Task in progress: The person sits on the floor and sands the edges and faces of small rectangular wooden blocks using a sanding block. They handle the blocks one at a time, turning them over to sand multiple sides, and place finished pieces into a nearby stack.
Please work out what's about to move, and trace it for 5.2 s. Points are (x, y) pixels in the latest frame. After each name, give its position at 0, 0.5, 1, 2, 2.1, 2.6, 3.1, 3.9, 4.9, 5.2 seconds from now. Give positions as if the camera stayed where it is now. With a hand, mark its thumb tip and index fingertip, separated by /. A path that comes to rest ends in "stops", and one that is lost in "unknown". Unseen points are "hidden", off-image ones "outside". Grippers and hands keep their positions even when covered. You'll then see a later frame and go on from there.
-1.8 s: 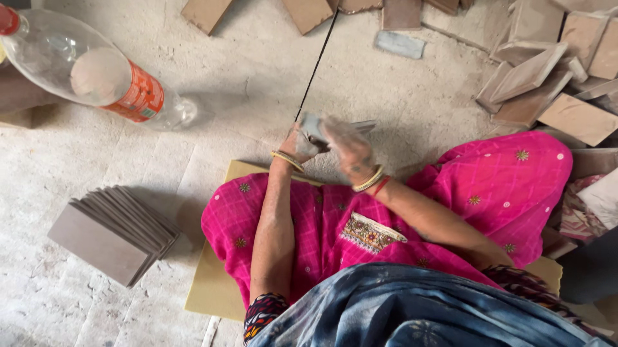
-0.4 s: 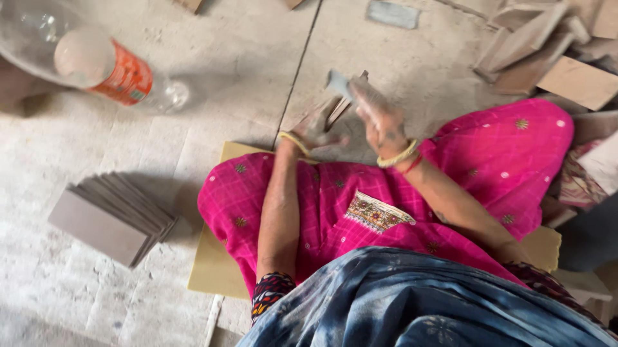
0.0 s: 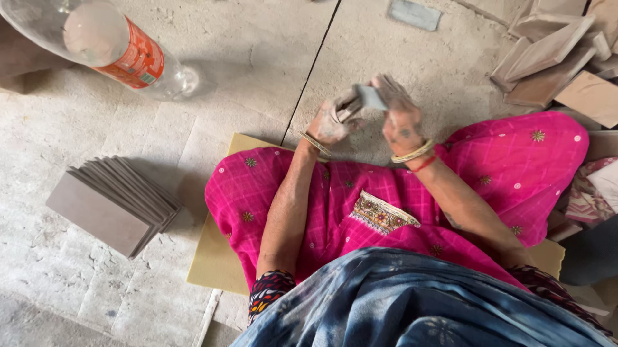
small bunch of brown rectangular blocks: (348, 106) (354, 112) (353, 112) (345, 125) (340, 128) (338, 127) (348, 100) (354, 96) (344, 102) (352, 98)
grey-blue sandpaper piece: (370, 97) (358, 88) (359, 85) (337, 109) (328, 112) (336, 113) (420, 97) (378, 79) (381, 90) (378, 88)
left hand: (361, 126)/(363, 98) (367, 126)/(370, 100) (363, 123)/(368, 99) (358, 132)/(363, 119) (361, 135)/(365, 121) (355, 128)/(368, 113) (351, 119)/(361, 86) (362, 112)/(375, 86) (360, 113)/(372, 79) (365, 112)/(384, 80)
right hand: (388, 98)/(376, 80) (375, 110)/(368, 88) (377, 112)/(371, 81) (360, 115)/(348, 100) (352, 122)/(338, 103) (362, 117)/(350, 100) (429, 112)/(430, 103) (383, 91)/(381, 65) (406, 95)/(396, 85) (407, 90)/(394, 82)

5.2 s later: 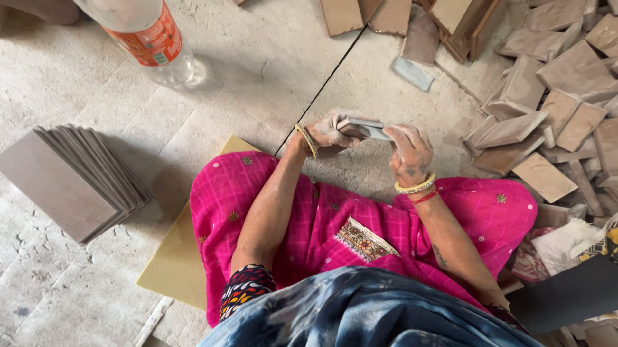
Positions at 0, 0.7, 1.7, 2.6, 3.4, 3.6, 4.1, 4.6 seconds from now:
grey-blue sandpaper piece: (373, 130) (359, 142) (405, 135) (369, 127) (350, 125) (392, 135) (392, 118) (364, 112)
left hand: (357, 148)/(379, 125) (357, 152)/(375, 126) (355, 145)/(364, 117) (364, 146)/(363, 122) (367, 142)/(363, 127) (361, 135)/(365, 115) (357, 136)/(365, 113) (364, 138)/(366, 124)
right hand: (398, 138)/(389, 128) (379, 140)/(374, 133) (404, 141)/(411, 139) (392, 136)/(381, 125) (370, 129)/(359, 124) (407, 133)/(399, 129) (390, 125)/(402, 115) (364, 115)/(379, 114)

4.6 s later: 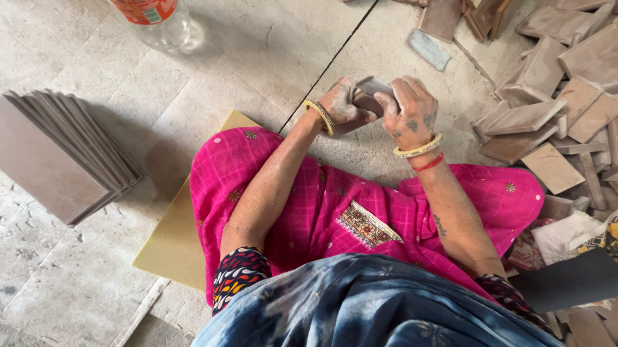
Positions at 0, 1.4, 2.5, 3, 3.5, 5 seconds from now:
small bunch of brown rectangular blocks: (361, 106) (355, 115) (339, 124) (326, 116) (326, 114) (350, 123)
grey-blue sandpaper piece: (377, 90) (391, 125) (373, 137) (349, 117) (351, 117) (370, 105)
left hand: (372, 118)/(375, 103) (351, 110)/(356, 88) (325, 126)/(328, 115) (323, 131)/(332, 112) (321, 129)/(329, 111) (342, 141)/(353, 113)
right hand: (376, 93)/(392, 93) (387, 132)/(392, 134) (370, 140)/(379, 144) (357, 123)/(358, 106) (350, 121)/(355, 101) (382, 131)/(378, 98)

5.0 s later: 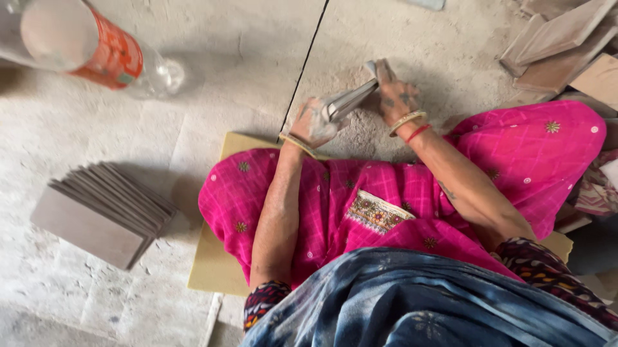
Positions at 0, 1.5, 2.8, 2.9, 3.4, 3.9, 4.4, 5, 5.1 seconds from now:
small bunch of brown rectangular blocks: (351, 100) (344, 98) (351, 98) (355, 99) (356, 99) (361, 99) (342, 97) (336, 93) (341, 93)
grey-blue sandpaper piece: (375, 69) (375, 74) (384, 96) (388, 96) (365, 78) (388, 92) (358, 85) (340, 78) (352, 83)
left hand: (348, 122)/(351, 89) (340, 118)/(343, 90) (343, 105)/(334, 95) (346, 105)/(342, 92) (356, 109)/(364, 79) (355, 111)/(361, 90) (337, 105)/(345, 82) stops
right hand: (395, 93)/(380, 59) (372, 91)/(370, 56) (380, 104)/(393, 97) (385, 101)/(397, 92) (365, 83)/(376, 79) (382, 94)/(390, 89) (354, 81)/(361, 82) (345, 80)/(352, 77) (360, 80)/(362, 81)

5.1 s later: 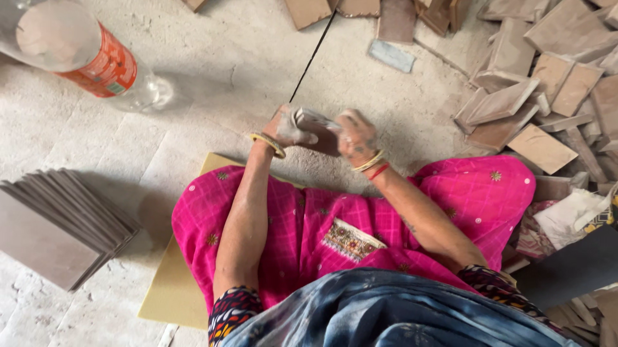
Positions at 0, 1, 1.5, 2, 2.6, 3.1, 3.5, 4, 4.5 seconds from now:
small bunch of brown rectangular blocks: (319, 133) (325, 131) (339, 132) (331, 130) (317, 130) (320, 129) (319, 131) (301, 140) (310, 125)
grey-blue sandpaper piece: (329, 125) (348, 132) (290, 114) (365, 138) (309, 113) (326, 118) (326, 122) (344, 135) (364, 127)
left hand: (314, 140)/(321, 121) (319, 139)/(323, 120) (319, 130)/(320, 116) (318, 138)/(317, 120) (314, 121)/(316, 115) (320, 134)/(325, 119) (316, 135)/(321, 120) (280, 147)/(276, 130) (335, 130)/(332, 105)
right hand: (336, 123)/(338, 124) (348, 130)/(350, 131) (308, 120)/(312, 121) (368, 142)/(373, 138) (317, 112)/(321, 112) (330, 121)/(335, 120) (339, 125)/(341, 125) (348, 138)/(350, 133) (358, 131)/(362, 128)

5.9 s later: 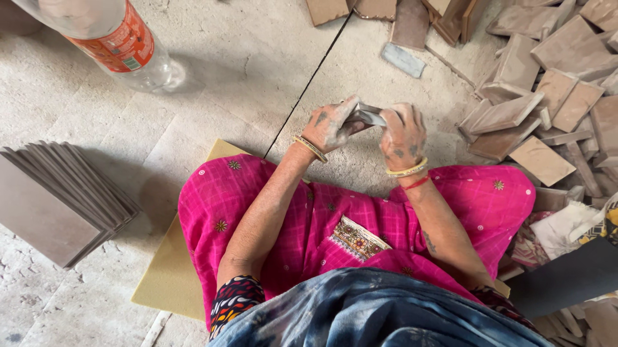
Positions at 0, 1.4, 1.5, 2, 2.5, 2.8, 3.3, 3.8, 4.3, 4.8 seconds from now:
small bunch of brown rectangular blocks: (359, 117) (350, 127) (348, 129) (338, 139) (336, 133) (347, 118) (348, 118) (358, 117) (353, 118) (350, 120)
grey-blue sandpaper piece: (372, 118) (356, 112) (355, 114) (337, 120) (336, 113) (396, 137) (380, 118) (342, 124) (344, 124) (348, 123)
left hand: (363, 124)/(357, 107) (359, 131)/(356, 106) (357, 131)/(353, 109) (350, 136)/(347, 136) (350, 132)/(348, 129) (348, 115)/(342, 110) (348, 124)/(343, 108) (344, 128)/(353, 100) (346, 129)/(347, 109) (351, 128)/(355, 108)
right hand: (386, 118)/(385, 115) (364, 127)/(367, 101) (369, 125)/(367, 99) (360, 122)/(349, 105) (353, 116)/(348, 98) (399, 142)/(399, 135) (389, 121)/(387, 113) (362, 128)/(353, 120) (367, 130)/(357, 120) (364, 123)/(358, 117)

